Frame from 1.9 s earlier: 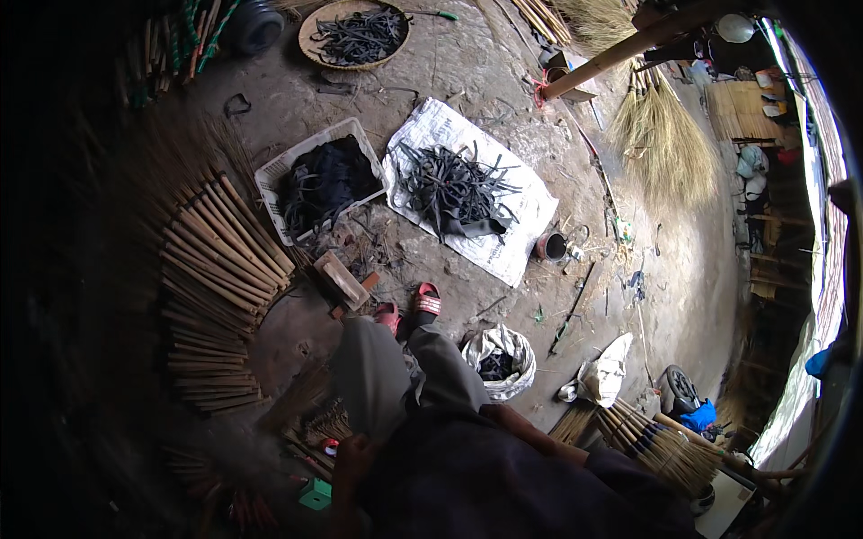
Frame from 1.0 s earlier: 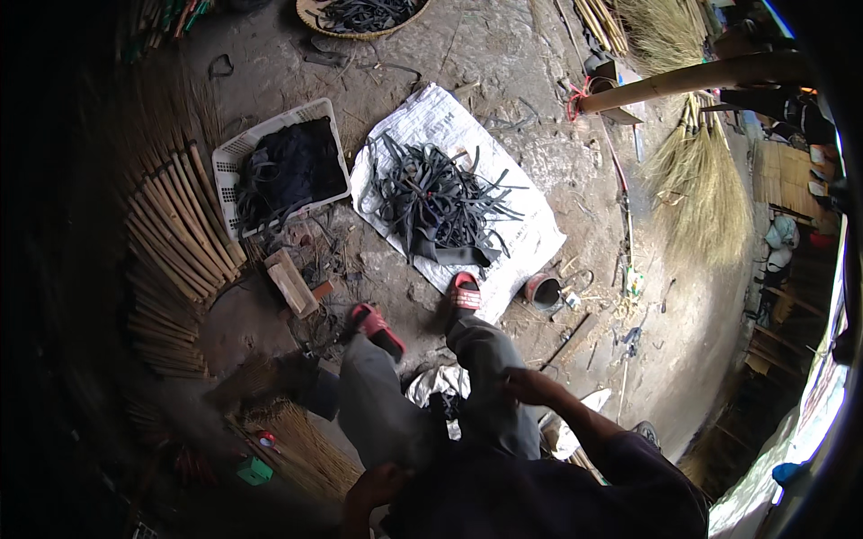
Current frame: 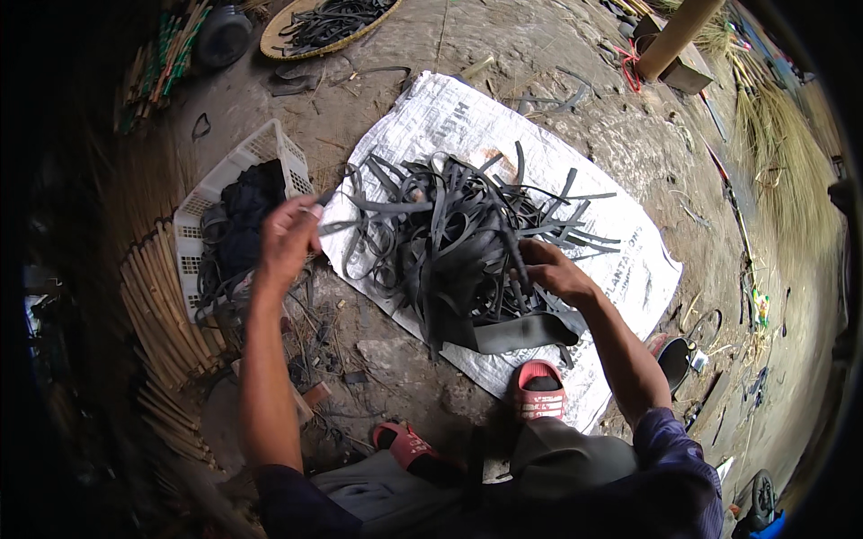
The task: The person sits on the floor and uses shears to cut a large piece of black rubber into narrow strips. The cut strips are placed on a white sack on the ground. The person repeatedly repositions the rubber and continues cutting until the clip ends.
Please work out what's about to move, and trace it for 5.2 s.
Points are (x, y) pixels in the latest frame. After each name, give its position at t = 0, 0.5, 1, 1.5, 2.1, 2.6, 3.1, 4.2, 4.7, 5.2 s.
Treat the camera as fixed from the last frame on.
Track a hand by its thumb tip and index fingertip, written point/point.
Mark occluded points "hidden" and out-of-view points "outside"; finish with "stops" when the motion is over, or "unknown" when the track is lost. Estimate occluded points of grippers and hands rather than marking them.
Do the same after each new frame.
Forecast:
black-handled shears: (519, 263) (557, 275) hidden hidden (555, 268) stops
long black rubber strip: (367, 206) (254, 109) (359, 56) (337, 212) (422, 187) (447, 281) (446, 277) (493, 265) (463, 267) (456, 270)
left hand: (319, 209)/(325, 208) (98, 108)/(121, 55) (307, 102)/(356, 30) (159, 155)/(152, 140) (279, 58)/(297, 57) (456, 426)/(465, 411) (385, 207)/(386, 228) (495, 288)/(496, 263) (456, 275)/(465, 245) (393, 207)/(403, 184)
right hand: (516, 269)/(513, 261) (551, 282)/(567, 277) (464, 277)/(454, 171) (524, 268)/(509, 283) (587, 283)/(579, 290) (636, 255)/(623, 246) (586, 287)/(580, 278) (509, 278)/(509, 284) (495, 297)/(492, 299) (494, 309)/(492, 309)

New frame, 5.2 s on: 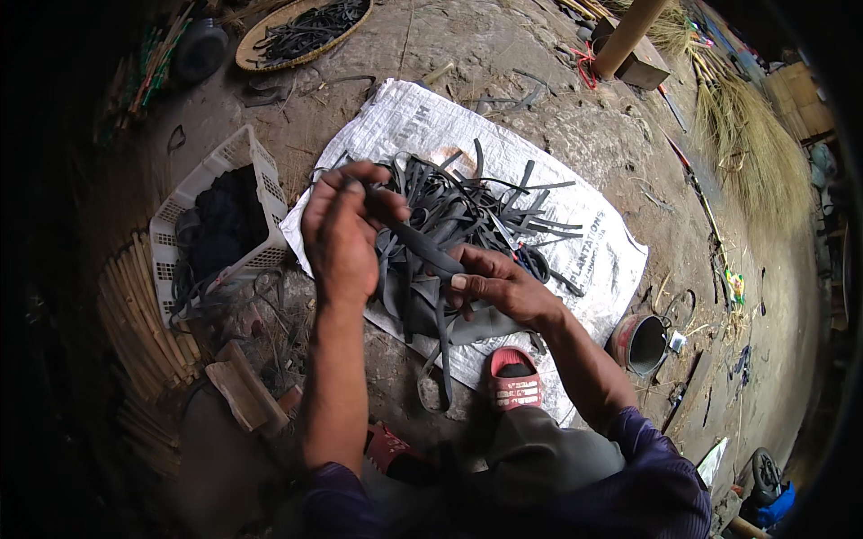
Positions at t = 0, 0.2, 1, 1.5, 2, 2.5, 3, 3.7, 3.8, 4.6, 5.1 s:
long black rubber strip: (415, 243) (355, 234) (353, 274) (417, 255) (453, 267) (516, 248) (496, 213) (341, 131) (340, 132) (295, 148) (294, 210)
left hand: (354, 185)/(363, 164) (227, 149)/(234, 126) (169, 260)/(170, 248) (227, 241)/(227, 233) (274, 261)/(266, 254) (491, 264)/(479, 214) (449, 231)/(445, 245) (259, 75)/(281, 85) (246, 68)/(275, 69) (163, 34)/(197, 40) (209, 89)/(232, 114)
right hand: (455, 281)/(454, 284) (460, 310)/(445, 316) (550, 278)/(548, 286) (595, 265)/(595, 262) (608, 261)/(610, 254) (642, 219)/(644, 202) (616, 185)/(615, 174) (448, 202)/(443, 207) (440, 205)/(436, 209) (394, 234)/(389, 233) (497, 254)/(503, 243)

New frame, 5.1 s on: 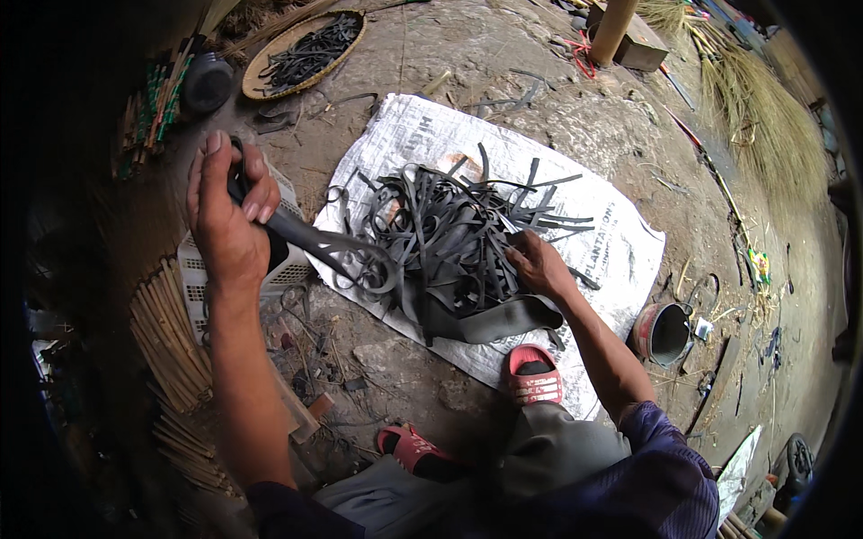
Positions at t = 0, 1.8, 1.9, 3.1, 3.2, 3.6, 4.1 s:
black-handled shears: (516, 236) (479, 279) (483, 276) (441, 290) (446, 287) (475, 336) (549, 293)
long black rubber strip: (297, 232) (445, 271) (444, 270) (402, 218) (409, 220) (414, 189) (438, 254)
left hand: (209, 138)/(233, 156) (440, 250)/(446, 267) (441, 250)/(446, 267) (335, 81)/(371, 135) (329, 71)/(365, 134) (328, 20)/(354, 60) (425, 285)/(424, 291)
right hand: (507, 254)/(514, 242) (479, 298)/(469, 319) (483, 296)/(474, 314) (437, 306)/(459, 306) (439, 303)/(459, 304) (476, 348)/(491, 365) (541, 302)/(542, 326)

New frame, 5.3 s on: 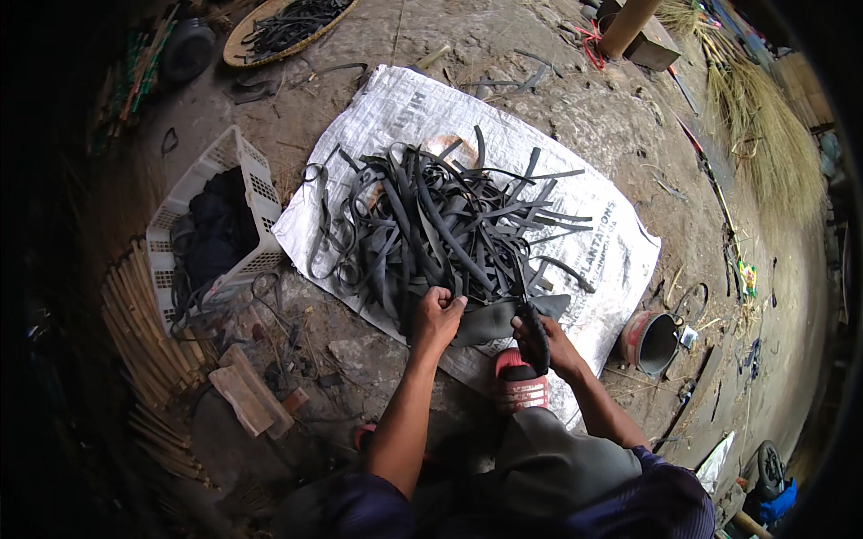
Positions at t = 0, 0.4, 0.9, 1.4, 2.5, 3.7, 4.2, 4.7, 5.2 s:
black-handled shears: (527, 309) (518, 311) (497, 328) (490, 331) (494, 328) (491, 324) stops
long black rubber strip: (440, 256) (444, 267) (376, 251) (436, 259) (441, 263) (431, 246) (434, 256) (430, 256) (422, 255)
left hand: (467, 297)/(453, 297) (467, 302)/(464, 304) (386, 266)/(386, 246) (453, 282)/(450, 256) (455, 284)/(448, 255) (455, 287)/(436, 250) (458, 290)/(436, 246) (450, 287)/(429, 243) (441, 280)/(419, 242)
right hand: (514, 322)/(522, 337) (506, 325)/(514, 339) (492, 347)/(495, 352) (486, 354)/(495, 352) (487, 349)/(506, 347) (482, 345)/(507, 333) (481, 344)/(495, 320) (477, 343)/(500, 326) (475, 345)/(498, 327)

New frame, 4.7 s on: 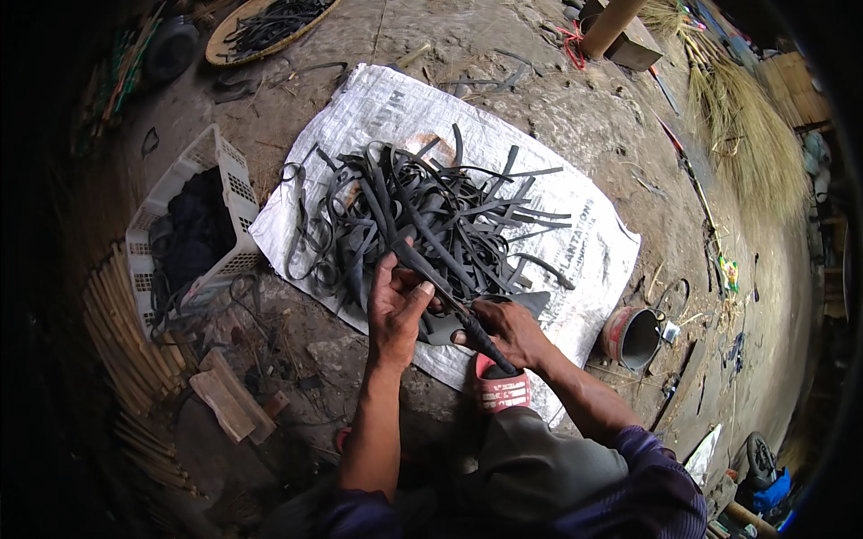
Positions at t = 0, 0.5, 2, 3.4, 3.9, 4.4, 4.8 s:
long black rubber strip: (407, 253) (399, 253) (399, 262) (394, 263) (393, 268) (401, 269) (402, 271)
left hand: (428, 285)/(406, 241) (419, 278)/(396, 240) (423, 290)/(404, 251) (417, 287)/(403, 253) (419, 289)/(406, 256) stops

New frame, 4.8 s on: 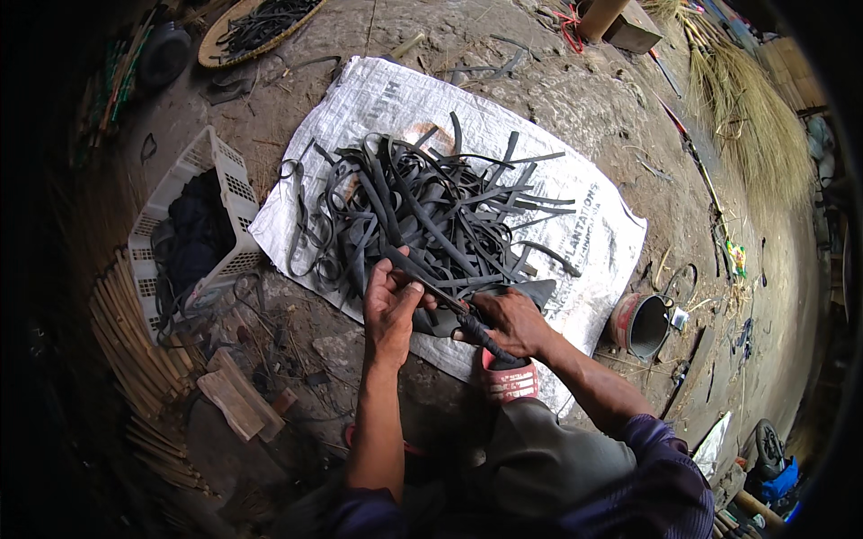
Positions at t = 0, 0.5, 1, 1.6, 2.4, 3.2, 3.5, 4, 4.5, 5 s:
black-handled shears: (467, 318) (462, 317) (461, 316) (463, 303) (518, 272) (492, 295) (497, 299) (476, 319) (478, 323) (484, 319)
long black rubber strip: (403, 263) (416, 271) (422, 276) (440, 291) (228, 300) (253, 316) stops
black rubber strip: hidden hidden hidden (402, 247) (402, 247) (406, 251) (406, 254) (365, 268) (408, 255) (415, 256)
left hand: (423, 285)/(410, 250) (424, 284)/(409, 250) (424, 286)/(407, 248) (448, 300)/(456, 287) (272, 287)/(263, 284) (445, 291)/(436, 302) (444, 291)/(441, 300) (380, 281)/(383, 274) (439, 285)/(432, 256) (451, 287)/(432, 257)
right hand: (458, 340)/(478, 313) (455, 341)/(472, 314) (453, 339)/(470, 313) (463, 330)/(470, 312) (505, 278)/(510, 300) (480, 311)/(491, 318) (485, 316)/(495, 322) (470, 341)/(484, 345) (470, 350)/(492, 339) (473, 343)/(494, 333)

